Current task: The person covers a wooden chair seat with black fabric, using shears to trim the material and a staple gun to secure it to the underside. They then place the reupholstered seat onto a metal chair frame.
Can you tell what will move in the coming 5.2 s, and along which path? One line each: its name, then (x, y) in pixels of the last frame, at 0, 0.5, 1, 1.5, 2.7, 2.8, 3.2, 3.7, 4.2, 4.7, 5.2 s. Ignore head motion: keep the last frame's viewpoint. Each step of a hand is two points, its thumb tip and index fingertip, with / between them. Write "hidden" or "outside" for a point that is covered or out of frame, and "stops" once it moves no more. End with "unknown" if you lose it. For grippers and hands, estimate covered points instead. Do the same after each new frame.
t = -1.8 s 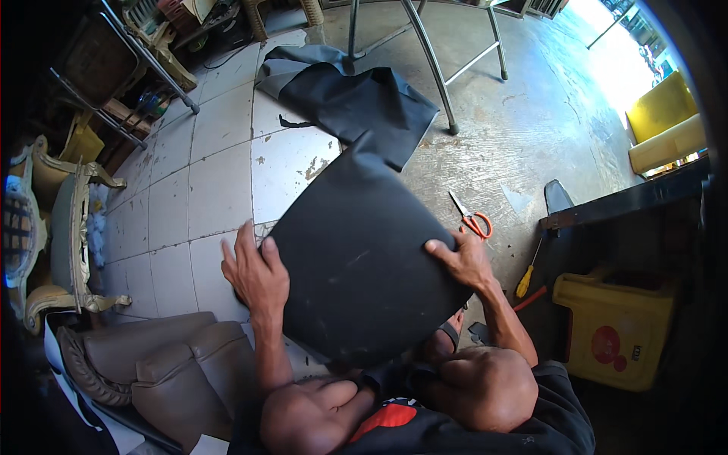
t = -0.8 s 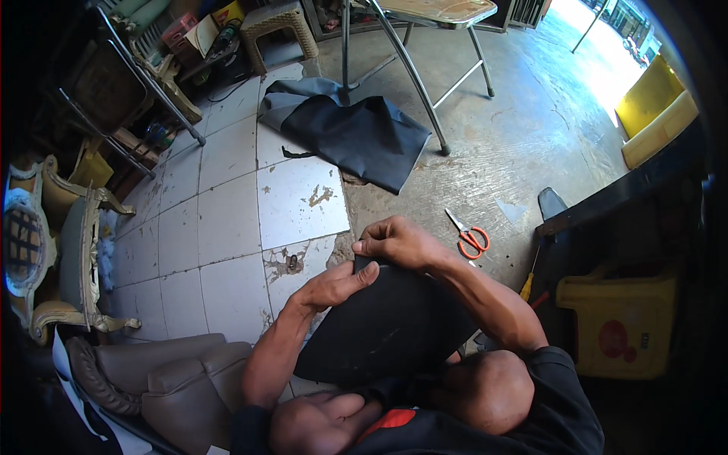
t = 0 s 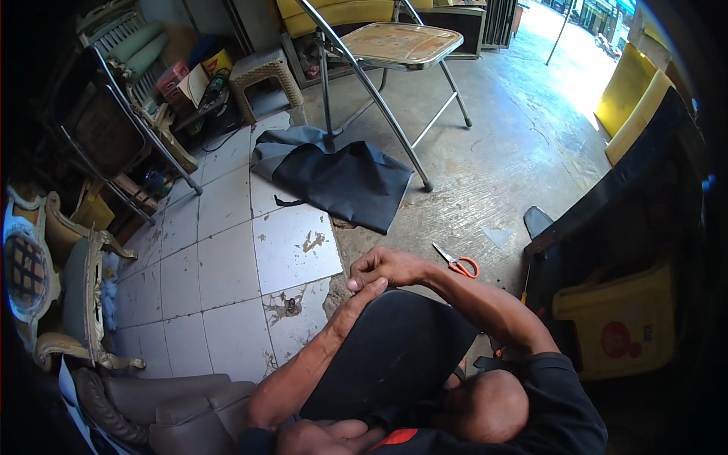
wooden chair seat covered in black fabric: (389, 353) (380, 359) (326, 299) (330, 272) stops
metal staple gun: hidden hidden (470, 313) (470, 313) (390, 318) (391, 320) (392, 315) (389, 310) (388, 301) (388, 295) (397, 291)
left hand: (380, 280)/(394, 293) (351, 294)/(368, 295) (281, 296)/(307, 304) (396, 309)/(390, 311) (380, 322)/(376, 317) (381, 324)/(376, 316) (373, 329)/(367, 330) (371, 325)/(366, 326) (372, 327)/(368, 327) (371, 327)/(367, 327) (374, 337)/(377, 322)
right hand: (349, 285)/(362, 294) (344, 284)/(336, 272) (349, 271)/(368, 215) (420, 277)/(399, 290) (401, 331)/(404, 317) (401, 332)/(406, 319) (405, 328)/(408, 318) (404, 319)/(406, 309) (403, 310)/(406, 302) (404, 301)/(404, 294) (407, 302)/(412, 293)

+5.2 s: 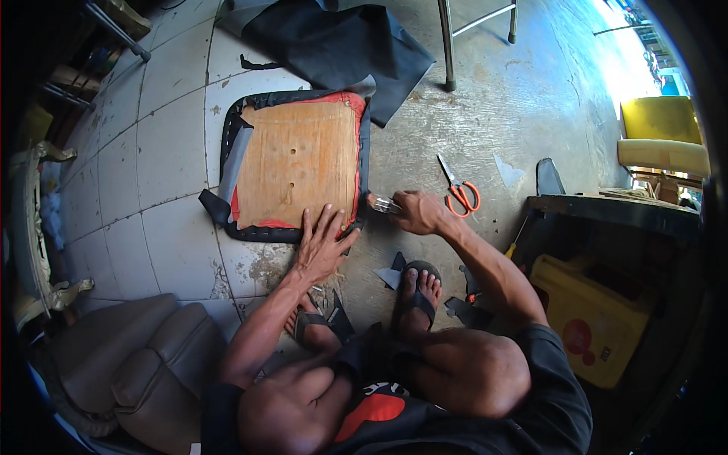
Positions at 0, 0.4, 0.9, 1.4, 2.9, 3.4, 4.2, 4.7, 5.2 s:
wooden chair seat covered in black fabric: (293, 164) (306, 154) (308, 154) (310, 148) (308, 148) (306, 150) (308, 154) (282, 195) (261, 218)
metal staple gun: (387, 206) (415, 221) (394, 210) (399, 200) (370, 224) (388, 226) (403, 183) (446, 218) (456, 223)
left hand: (345, 250)/(352, 234) (369, 202)/(374, 197) (365, 199)/(373, 193) (369, 201)/(374, 194) (353, 200)/(358, 201) (363, 190)/(368, 179) (374, 205)/(380, 190) (294, 282)/(297, 279) (342, 236)/(332, 204)
right hand: (393, 218)/(399, 206) (414, 237)/(421, 229) (390, 222)/(402, 218) (396, 213)/(405, 206) (363, 236)/(377, 233) (386, 241)/(392, 231) (411, 193)/(415, 183) (439, 235)/(453, 220) (349, 200)/(360, 200)

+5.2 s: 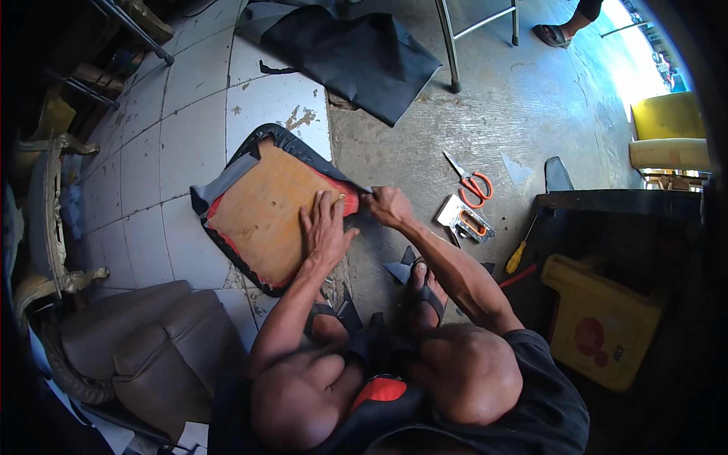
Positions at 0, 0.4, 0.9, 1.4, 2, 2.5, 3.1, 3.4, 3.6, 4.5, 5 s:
wooden chair seat covered in black fabric: (276, 210) (326, 188) (328, 189) (324, 188) (322, 189) (324, 186) (322, 187) (323, 188) (322, 188) (323, 185) (324, 182)
metal staple gun: (464, 221) (464, 221) (459, 219) (424, 227) (415, 230) (418, 221) (420, 217) (421, 214) (421, 204) (426, 198) (433, 230)
left hand: (353, 230)/(344, 199) (396, 241)/(400, 215) (404, 220)/(400, 216) (398, 220)/(396, 212) (399, 212)/(396, 198) (397, 217)/(399, 211) (396, 215)/(397, 212) (399, 204)/(397, 199) (396, 206)/(396, 201) (399, 232)/(390, 220) (397, 223)/(396, 219)
right hand: (361, 196)/(371, 197) (407, 216)/(415, 224) (454, 238)/(470, 222) (436, 242)/(440, 227) (423, 241)/(427, 226) (428, 230)/(430, 220) (429, 225)/(433, 214) (433, 219)/(436, 208) (432, 214)/(434, 203) (434, 209)/(437, 199) (430, 246)/(437, 240)

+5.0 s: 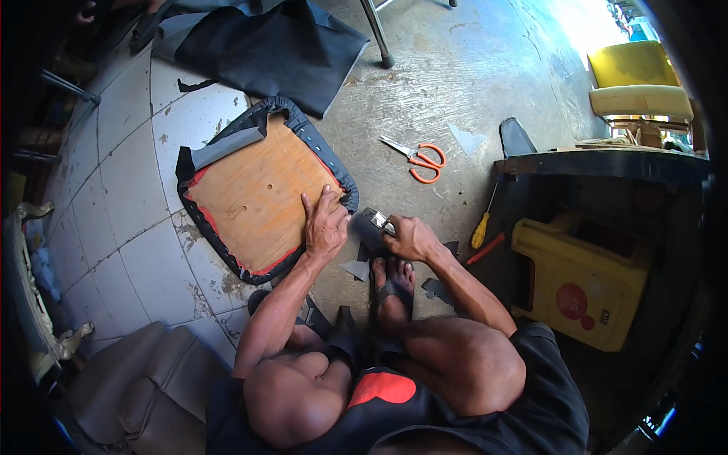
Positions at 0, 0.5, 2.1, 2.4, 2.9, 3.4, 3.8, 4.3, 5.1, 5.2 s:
wooden chair seat covered in black fabric: (264, 193) (263, 192) (267, 193) (267, 191) (202, 201) (179, 203) (174, 201) (199, 205) (170, 207) (164, 210)
metal staple gun: (384, 224) (360, 219) (337, 249) (377, 247) (426, 275) stops
orange-handled shears: (416, 158) (416, 158) (416, 158) (416, 158) (416, 158) (412, 157) (288, 294) (268, 311) (320, 241) (343, 208)
left hand: (347, 220)/(345, 217) (340, 222)/(344, 211) (293, 264)/(299, 260) (301, 261)/(311, 257) (168, 275)/(174, 242) (158, 270)/(159, 244) (136, 295)/(141, 259) (151, 269)/(163, 230) (144, 286)/(150, 245) (144, 294)/(147, 253)
right hand: (385, 239)/(392, 230) (366, 234)/(375, 222) (346, 247)/(358, 237) (388, 246)/(396, 229) (422, 203)/(430, 186) (412, 165)/(423, 153) (307, 274)/(301, 241) (295, 299)/(293, 263) (301, 227)/(336, 210) (330, 202)/(366, 192)

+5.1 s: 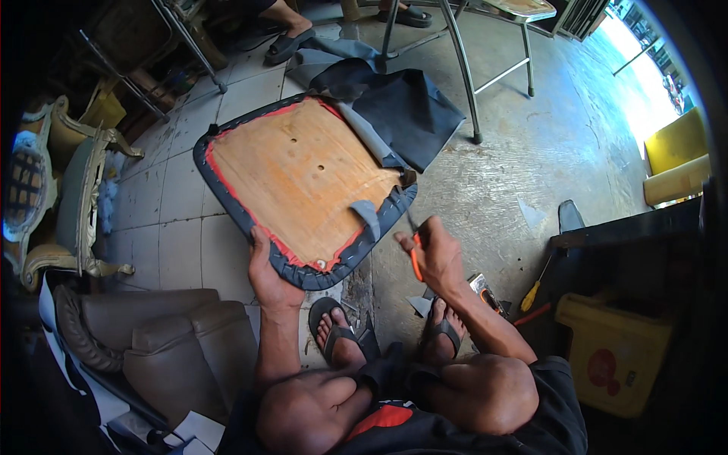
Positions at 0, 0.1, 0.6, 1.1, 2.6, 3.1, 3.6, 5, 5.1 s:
wooden chair seat covered in black fabric: (305, 182) (298, 182) (276, 157) (287, 146) (314, 161) (327, 169) (339, 167) (349, 199) (356, 199)
orange-handled shears: (416, 242) (436, 227) (378, 218) (374, 210) (447, 216) (471, 227) (476, 227) (488, 260) (485, 273)
left hand: (254, 228)/(269, 204) (250, 235)/(263, 210) (304, 262)/(277, 233) (325, 289)/(306, 258) (276, 271)/(269, 230) (274, 269)/(273, 233) (287, 270)/(288, 233) (250, 217)/(267, 200) (251, 210)/(270, 194)
right hand: (396, 239)/(424, 236) (420, 230)/(448, 231) (365, 213)/(388, 230) (369, 202)/(377, 223) (437, 216)/(457, 212) (454, 228)/(473, 219) (458, 223)/(481, 217) (487, 274)/(487, 249) (487, 280)/(484, 257)

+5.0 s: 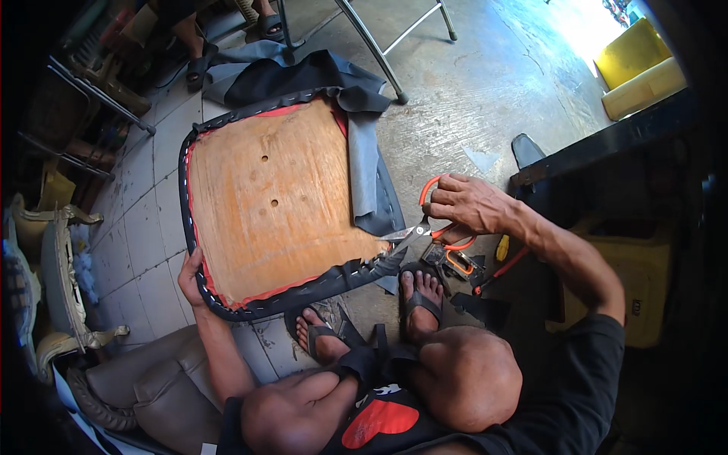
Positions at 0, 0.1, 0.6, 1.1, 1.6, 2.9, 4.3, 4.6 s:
wooden chair seat covered in black fabric: (282, 202) (288, 200) (277, 196) (292, 187) (298, 212) (314, 279) (296, 251) (299, 233)
orange-handled shears: (424, 229) (421, 244) (424, 234) (409, 241) (454, 182) (375, 240) (406, 207) (411, 225)
left hand: (196, 250)/(207, 229) (195, 243)/(207, 223) (190, 245)/(204, 223) (208, 235)/(217, 215) (215, 247)/(223, 225) (261, 256)/(278, 243) (260, 204)/(277, 200) (283, 172)/(283, 155)
right hand: (442, 238)/(433, 212) (441, 245)/(430, 222) (442, 245)/(437, 222) (411, 253)/(406, 230) (442, 185)/(456, 175) (375, 244)/(393, 233) (400, 203)/(416, 205) (405, 225)/(420, 226)

